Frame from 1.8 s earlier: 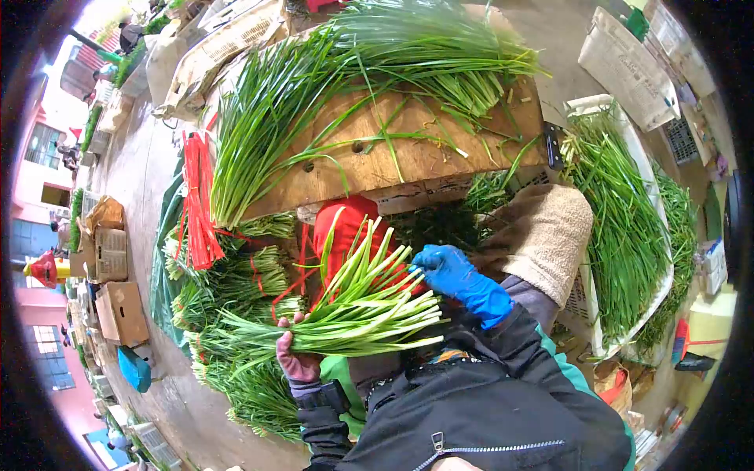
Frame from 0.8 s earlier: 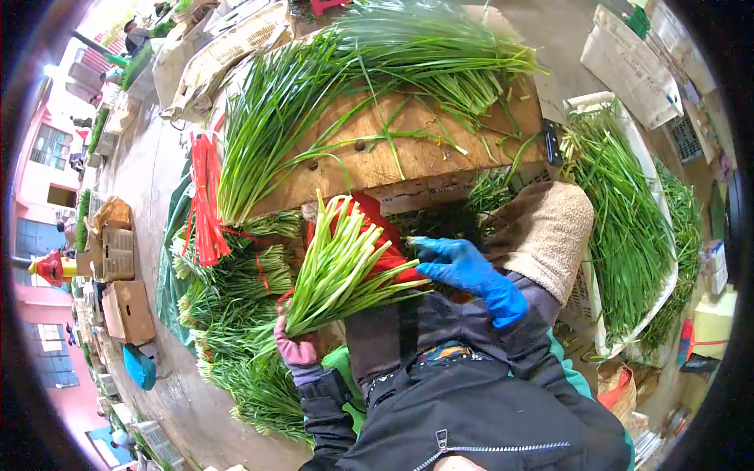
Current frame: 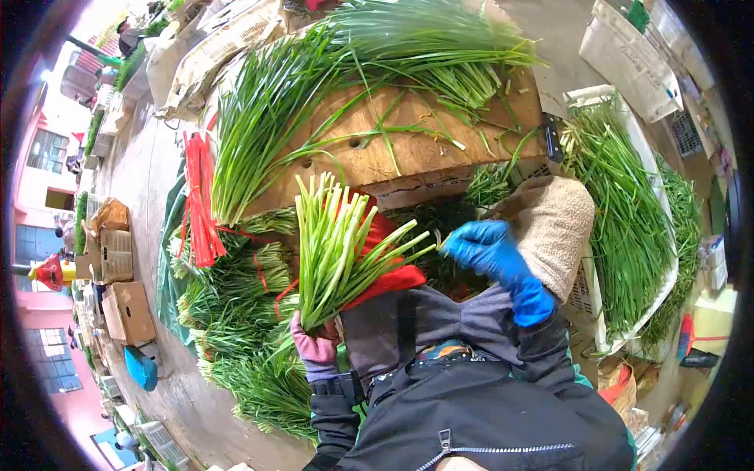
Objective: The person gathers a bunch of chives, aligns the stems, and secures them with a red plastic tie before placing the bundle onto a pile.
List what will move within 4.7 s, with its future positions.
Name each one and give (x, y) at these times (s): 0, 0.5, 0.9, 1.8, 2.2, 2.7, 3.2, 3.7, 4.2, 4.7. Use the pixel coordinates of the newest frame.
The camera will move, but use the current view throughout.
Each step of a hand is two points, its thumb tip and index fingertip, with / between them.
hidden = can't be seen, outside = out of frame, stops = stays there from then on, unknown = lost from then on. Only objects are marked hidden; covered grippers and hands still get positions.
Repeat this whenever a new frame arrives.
left hand: (313, 318)/(309, 303) (323, 315)/(315, 301) (326, 308)/(308, 299) (306, 309)/(302, 296) (304, 307)/(309, 289) (294, 309)/(302, 292) (296, 305)/(303, 293) (295, 303)/(303, 292) (292, 305)/(302, 289) (290, 306)/(301, 289)
right hand: (448, 248)/(447, 248) (409, 262)/(404, 243) (409, 266)/(412, 270) (382, 292)/(384, 289) (432, 221)/(431, 195) (397, 240)/(392, 234) (393, 244)/(392, 239) (410, 251)/(409, 255) (432, 199)/(426, 191) (390, 233)/(387, 224)

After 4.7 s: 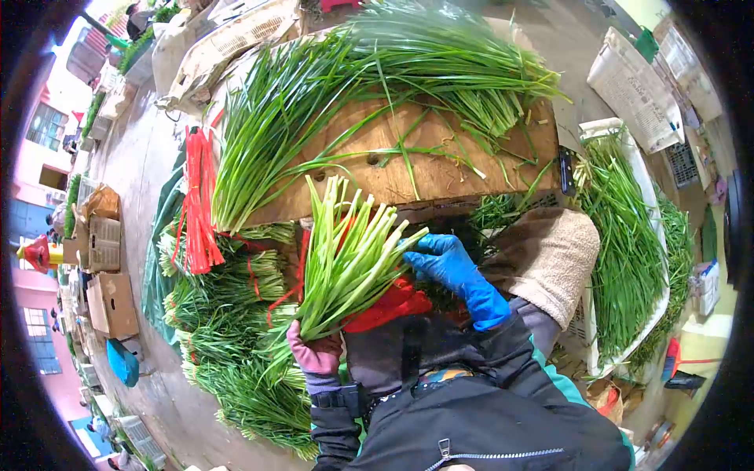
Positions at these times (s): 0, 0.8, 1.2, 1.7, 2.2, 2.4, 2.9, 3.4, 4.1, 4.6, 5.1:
bunch of green chives: (329, 299) (331, 298) (330, 301) (332, 323) (335, 329) (339, 331) (332, 348) (318, 363) (304, 376) (261, 378) (277, 376)
curled chive leaf: hidden hidden hidden (326, 234) (323, 243) (322, 250) (322, 260) (315, 268) (303, 282) (318, 254) (471, 229)
left hand: (292, 324)/(305, 307) (291, 324)/(303, 308) (287, 328)/(293, 310) (291, 344)/(284, 328) (287, 344)/(281, 334) (294, 350)/(287, 338) (307, 361)/(297, 345) (318, 371)/(314, 360) (312, 392)/(312, 371) (286, 392)/(315, 379) (267, 393)/(280, 382)
right hand: (405, 258)/(402, 249) (420, 288)/(409, 266) (482, 257)/(483, 243) (475, 254)/(465, 248) (475, 259)/(474, 261) (487, 254)/(487, 259) (474, 264)/(469, 261) (360, 323)/(364, 327) (510, 216)/(505, 216) (341, 303)/(315, 299) (506, 240)/(510, 230)

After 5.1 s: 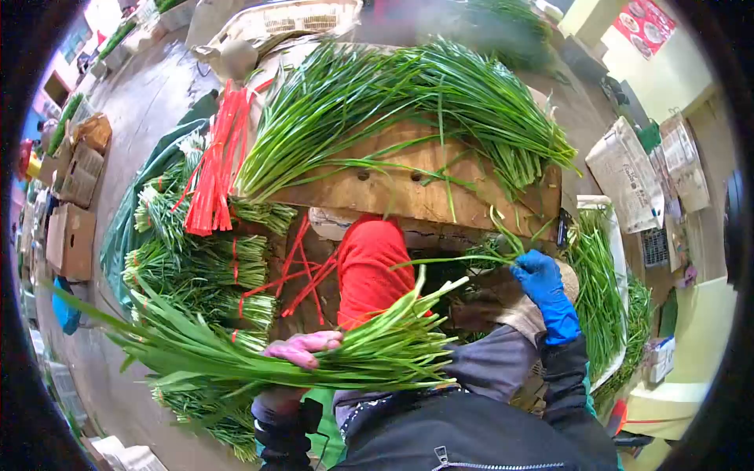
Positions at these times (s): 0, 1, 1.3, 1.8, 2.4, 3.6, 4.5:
bunch of green chives: (312, 358) (329, 351) (315, 343) (350, 348) (616, 159) (460, 196) (456, 207)
left hand: (297, 377)/(312, 365) (301, 362)/(302, 339) (271, 346)/(272, 327) (312, 365)/(306, 340) (639, 224)/(630, 180) (478, 266)/(494, 267) (477, 283)/(471, 272)
right hand: (510, 272)/(516, 265) (451, 306)/(454, 298) (532, 279)/(535, 274) (571, 279)/(570, 271) (537, 251)/(553, 208) (513, 252)/(515, 233) (488, 269)/(481, 269)

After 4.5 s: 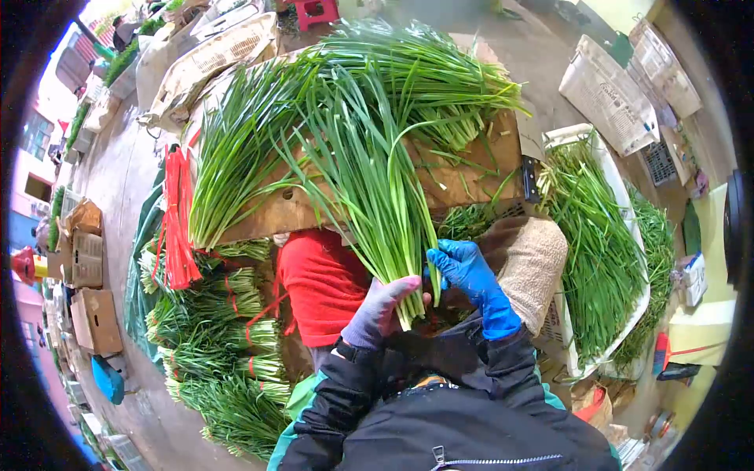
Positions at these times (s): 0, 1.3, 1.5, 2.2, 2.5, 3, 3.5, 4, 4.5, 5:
bunch of green chives: (375, 200) (374, 202) (374, 198) (353, 187) (362, 190) (357, 196) (356, 187) (353, 178) (353, 186) (355, 190)
left hand: (414, 277)/(416, 262) (399, 277)/(432, 258) (397, 275)/(430, 255) (385, 268)/(403, 246) (378, 258)/(414, 243) (376, 263)/(412, 249) (385, 266)/(413, 252) (405, 262)/(415, 255) (383, 251)/(407, 238) (367, 257)/(412, 246)
right hand: (429, 256)/(425, 257) (495, 247)/(491, 240) (475, 286)/(481, 277) (475, 263)/(471, 266) (466, 305)/(467, 290) (417, 306)/(432, 303) (411, 286)/(424, 291) (419, 282)/(432, 288) (455, 314)/(459, 314) (401, 324)/(409, 325)

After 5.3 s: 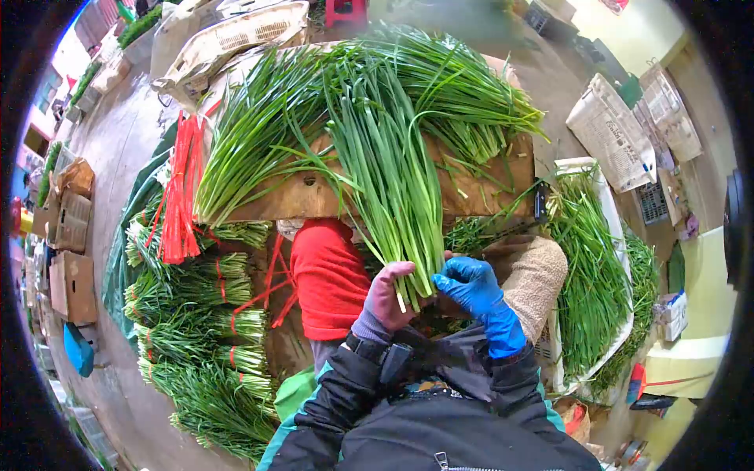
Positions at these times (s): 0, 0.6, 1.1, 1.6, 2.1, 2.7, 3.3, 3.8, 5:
left hand: (410, 262)/(438, 252) (398, 265)/(421, 259) (401, 263)/(420, 258) (401, 260)/(433, 252) (402, 262)/(433, 252) (403, 262)/(429, 258) (410, 262)/(438, 256) (399, 260)/(435, 251) (394, 259)/(427, 247)
right hand: (435, 280)/(446, 281) (431, 285)/(440, 284) (428, 294)/(447, 291) (473, 283)/(478, 280) (470, 279)/(474, 278) (412, 219)/(418, 224) (537, 234)/(535, 235) (418, 311)/(426, 304) (417, 306)/(422, 305)

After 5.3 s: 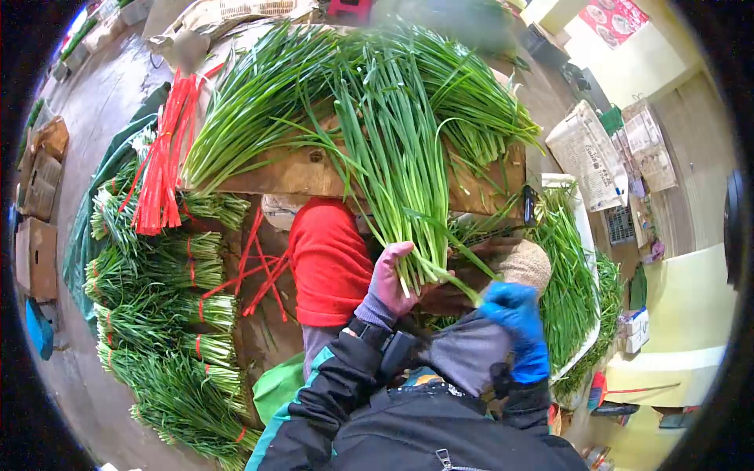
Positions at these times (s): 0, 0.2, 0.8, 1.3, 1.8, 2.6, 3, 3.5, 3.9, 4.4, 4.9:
left hand: (407, 244)/(432, 236) (406, 244)/(436, 236) (399, 249)/(411, 244) (417, 247)/(430, 248) (417, 246)/(440, 242) (410, 246)/(430, 244) (408, 261)/(417, 249) (402, 247)/(408, 247) (406, 253)/(412, 241) (401, 247)/(413, 245) (412, 242)/(435, 233)
right hand: (481, 306)/(486, 310) (580, 303)/(583, 308) (432, 270)/(442, 267) (435, 270)/(440, 272) (534, 254)/(532, 257) (446, 265)/(451, 265) (437, 273)/(438, 266) (420, 295)/(423, 286) (418, 290)/(427, 284) (434, 283)/(443, 280) (581, 301)/(585, 302)

